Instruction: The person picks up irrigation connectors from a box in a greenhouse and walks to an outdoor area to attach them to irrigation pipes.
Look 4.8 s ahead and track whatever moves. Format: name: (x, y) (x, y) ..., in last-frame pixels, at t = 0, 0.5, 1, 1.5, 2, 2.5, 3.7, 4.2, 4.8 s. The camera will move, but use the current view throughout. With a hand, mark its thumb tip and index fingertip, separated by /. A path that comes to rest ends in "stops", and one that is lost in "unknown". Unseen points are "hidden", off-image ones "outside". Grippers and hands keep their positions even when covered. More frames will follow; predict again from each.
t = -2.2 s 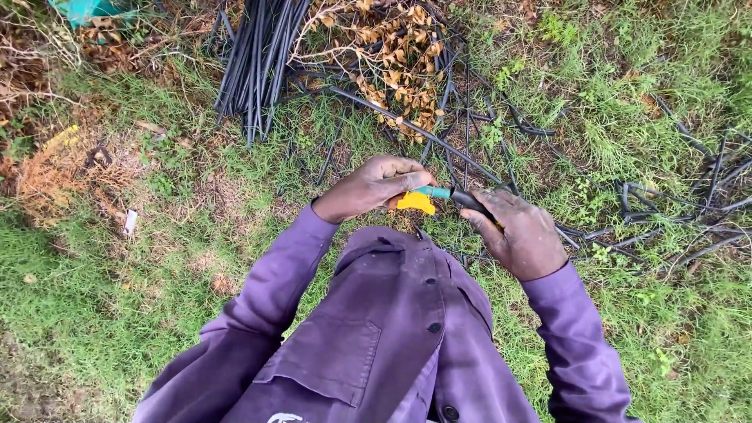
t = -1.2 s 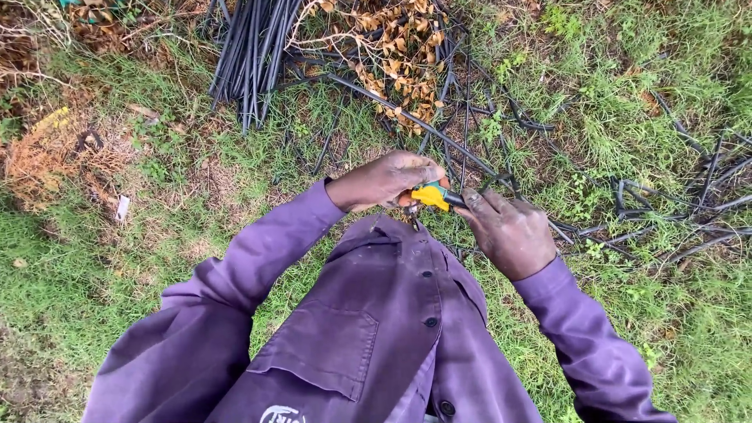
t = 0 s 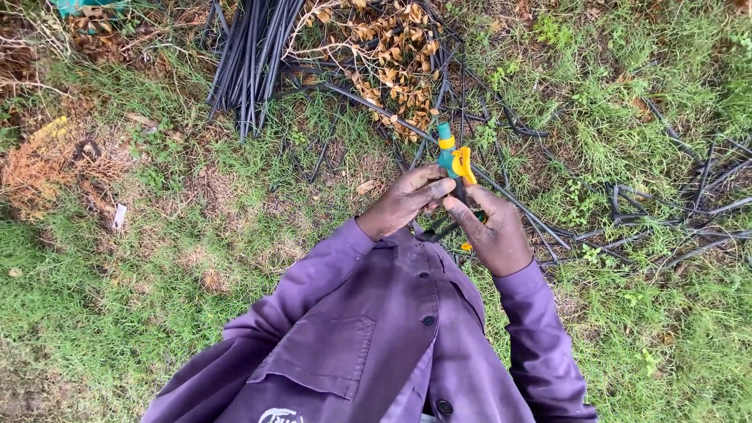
green and yellow valve connector: (454, 157) (473, 162) (476, 168) (474, 171) (476, 188) (476, 200) (495, 187) (512, 177) (458, 185)
green and yellow valve connector: (469, 244) (503, 200) (489, 205) (482, 225) (491, 218) (495, 222) (490, 233) (509, 212) (450, 222)
left hand: (449, 187)/(455, 184) (462, 192)/(475, 187) (453, 197)/(465, 201) (450, 200)/(456, 188) (456, 213)/(463, 220) (452, 220)/(456, 228) (462, 213)/(470, 191) (464, 207)/(471, 199) (430, 206)/(441, 193)
right hand: (445, 202)/(450, 202) (469, 185)/(478, 201) (465, 170)/(470, 204) (485, 176)/(483, 206) (492, 163)/(486, 178) (495, 175)/(490, 198) (486, 181)/(487, 182) (514, 163)/(505, 166) (465, 159)/(451, 168)

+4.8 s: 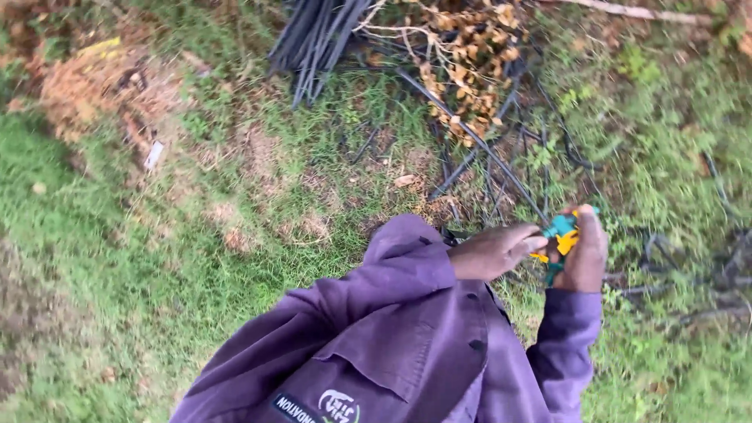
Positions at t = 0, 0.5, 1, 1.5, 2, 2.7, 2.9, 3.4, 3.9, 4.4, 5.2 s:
green and yellow valve connector: (566, 230) (615, 266) (488, 272) (500, 305) (591, 392) outside outside outside outside outside outside
green and yellow valve connector: (548, 266) (578, 283) (462, 298) (475, 330) (531, 401) outside outside outside outside outside outside
black irrigation pipe piece: hidden (493, 264) (457, 182) (451, 182) (446, 182) (446, 182) (446, 182) hidden hidden hidden hidden
left hand: (532, 245)/(539, 231) (505, 254)/(499, 261) (458, 175)/(457, 170) (491, 211)/(495, 206) outside/(590, 372) outside outside outside outside outside outside
right hand: (584, 208)/(562, 211) (627, 250)/(617, 252) (493, 266)/(491, 263) (513, 300)/(501, 292) (596, 387)/(574, 382) outside outside outside outside outside outside

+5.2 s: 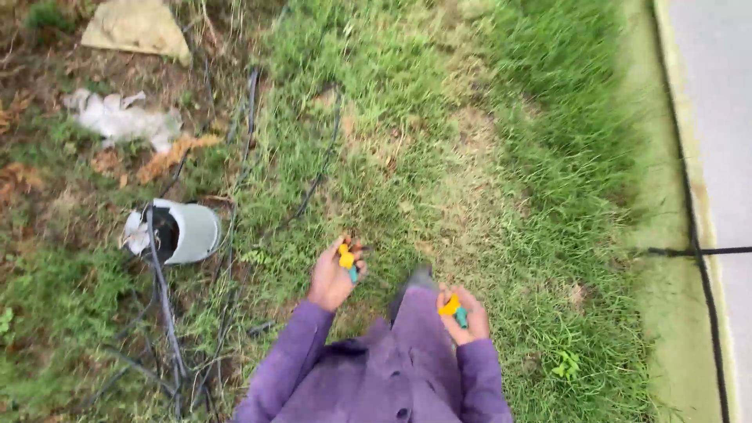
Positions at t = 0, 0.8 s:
green and yellow valve connector: (348, 261) (401, 55)
green and yellow valve connector: (455, 310) (495, 57)
left hand: (341, 238)/(349, 240) (395, 47)/(405, 41)
right hand: (458, 286)/(452, 291) (499, 41)/(491, 44)

